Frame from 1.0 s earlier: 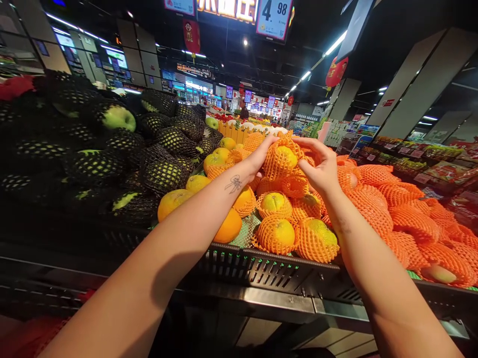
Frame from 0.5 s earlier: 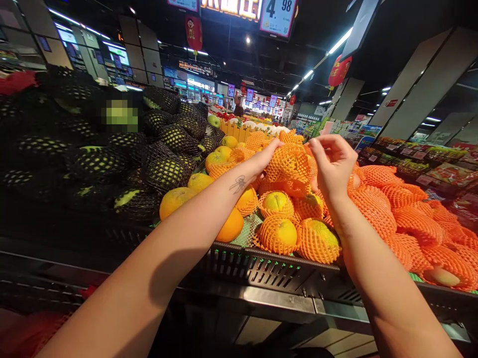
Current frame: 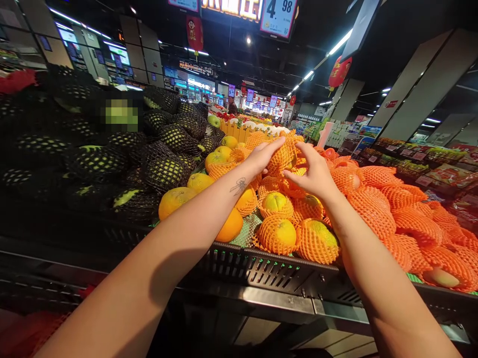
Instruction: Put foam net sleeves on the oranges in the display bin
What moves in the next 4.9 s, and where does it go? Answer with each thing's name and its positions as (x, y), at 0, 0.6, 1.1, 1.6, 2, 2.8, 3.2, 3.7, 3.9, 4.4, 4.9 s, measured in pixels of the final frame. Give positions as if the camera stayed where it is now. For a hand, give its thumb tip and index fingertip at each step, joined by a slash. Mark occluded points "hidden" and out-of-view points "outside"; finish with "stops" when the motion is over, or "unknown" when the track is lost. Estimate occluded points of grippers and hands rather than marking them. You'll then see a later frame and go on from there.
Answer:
orange in orange foam net: (284, 159) (288, 153) (290, 148) (296, 151) (312, 148) (257, 206) (254, 208) (241, 222) (237, 221) stops
orange: (229, 225) (229, 225) (229, 225) (229, 225) (229, 225) (219, 209) (214, 201) (222, 186) (222, 181) (225, 177) (230, 129)
left hand: (287, 136)/(284, 150) (283, 141)/(276, 151) (295, 133)/(289, 143) (298, 126)/(304, 142) (278, 179)/(257, 175) unknown
right hand: (283, 171)/(288, 143) (287, 163)/(302, 151) (296, 156)/(303, 145) (277, 170)/(300, 123) (314, 140)/(308, 134) (262, 232)/(256, 183) (257, 236)/(245, 188) (245, 244)/(222, 208) (247, 235)/(218, 214) (232, 248)/(225, 205) (262, 194)/(255, 188)

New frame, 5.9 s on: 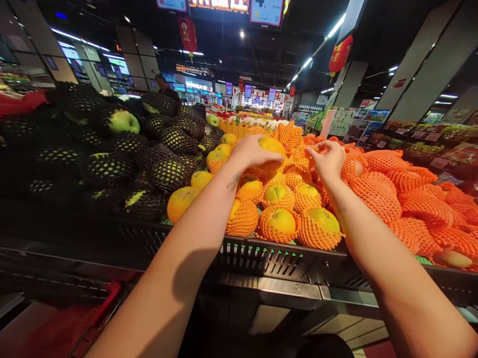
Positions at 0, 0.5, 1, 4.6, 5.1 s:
orange: (270, 153) (272, 167) (270, 170) (271, 164) (281, 152)
orange foam net sleeve: (305, 156) (304, 155) (299, 155) (272, 166) (280, 154)
left hand: (278, 160)/(270, 146) (267, 179)/(280, 161) (290, 165)/(281, 158) unknown
right hand: (308, 148)/(316, 150) (313, 143)/(321, 145) (304, 137)/(311, 143) (275, 151)/(284, 159) (295, 133)/(283, 153)

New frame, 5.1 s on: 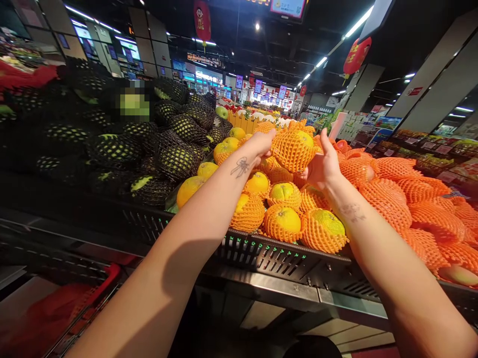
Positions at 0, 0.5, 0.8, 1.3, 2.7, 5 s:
orange: (294, 149) (305, 145) (312, 141) (317, 141) hidden (194, 200)
orange: (190, 192) (190, 192) (190, 192) (190, 192) (195, 195) (126, 175)
orange foam net sleeve: (292, 151) (306, 145) (310, 141) (316, 141) hidden (192, 203)
right hand: (311, 131)/(295, 151) (317, 132)/(297, 138) (330, 132)/(305, 128) (313, 136)/(302, 126) unknown

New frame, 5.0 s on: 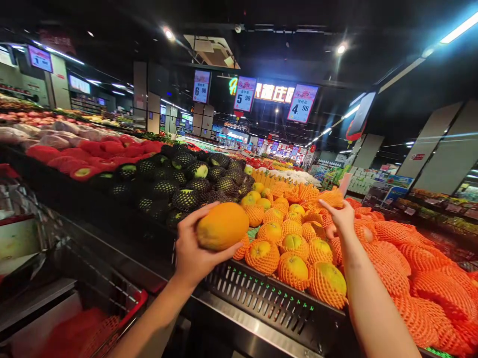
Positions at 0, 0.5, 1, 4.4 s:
orange: (222, 226) (295, 218) (303, 215) (297, 202)
orange foam net sleeve: (332, 199) (331, 200) (307, 212) (298, 202)
left hand: (238, 239)/(208, 208) (309, 230)/(299, 208) (304, 203)/(305, 210) (294, 193)/(287, 192)
right hand: (322, 197)/(332, 202) (333, 197)/(337, 204) (310, 204)/(305, 206) (308, 203)/(310, 202)

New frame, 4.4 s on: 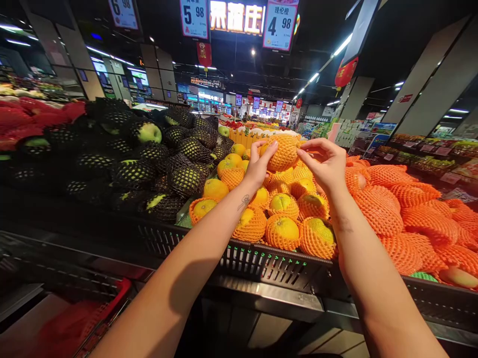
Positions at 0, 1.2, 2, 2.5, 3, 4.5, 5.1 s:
orange: (282, 153) (282, 146) (273, 150) (280, 152) (288, 166) (289, 176) (283, 177)
orange foam net sleeve: (283, 153) (282, 148) (274, 152) (280, 154) (288, 165) (289, 176) (283, 177)
left hand: (277, 142)/(269, 144) (267, 136)/(275, 140) (265, 137)/(271, 145) (275, 143)/(276, 147) (296, 173)/(284, 155) (288, 192)/(293, 160) (282, 194)/(290, 150)
right hand: (296, 152)/(299, 151) (295, 146)/(291, 157) (284, 164)/(284, 165) (296, 160)/(295, 157) (300, 146)/(291, 156) (290, 161)/(298, 161) (284, 172)/(289, 172)

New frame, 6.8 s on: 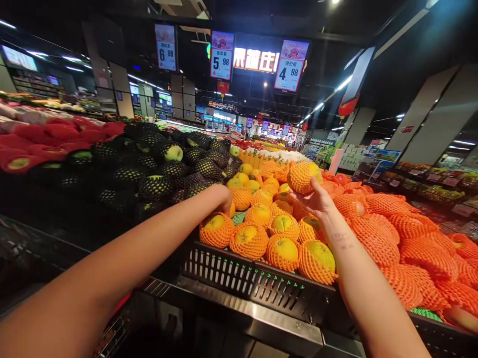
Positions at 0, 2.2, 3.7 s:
orange: (304, 178) (220, 208) (227, 207)
orange: (227, 207) (187, 165) (189, 166)
orange foam net sleeve: (302, 178) (220, 210) (227, 209)
left hand: (234, 217)/(232, 204) (189, 157)/(204, 160) (191, 158)/(204, 160)
right hand: (308, 176)/(302, 177) (214, 209)/(220, 204) (225, 189)/(238, 184)

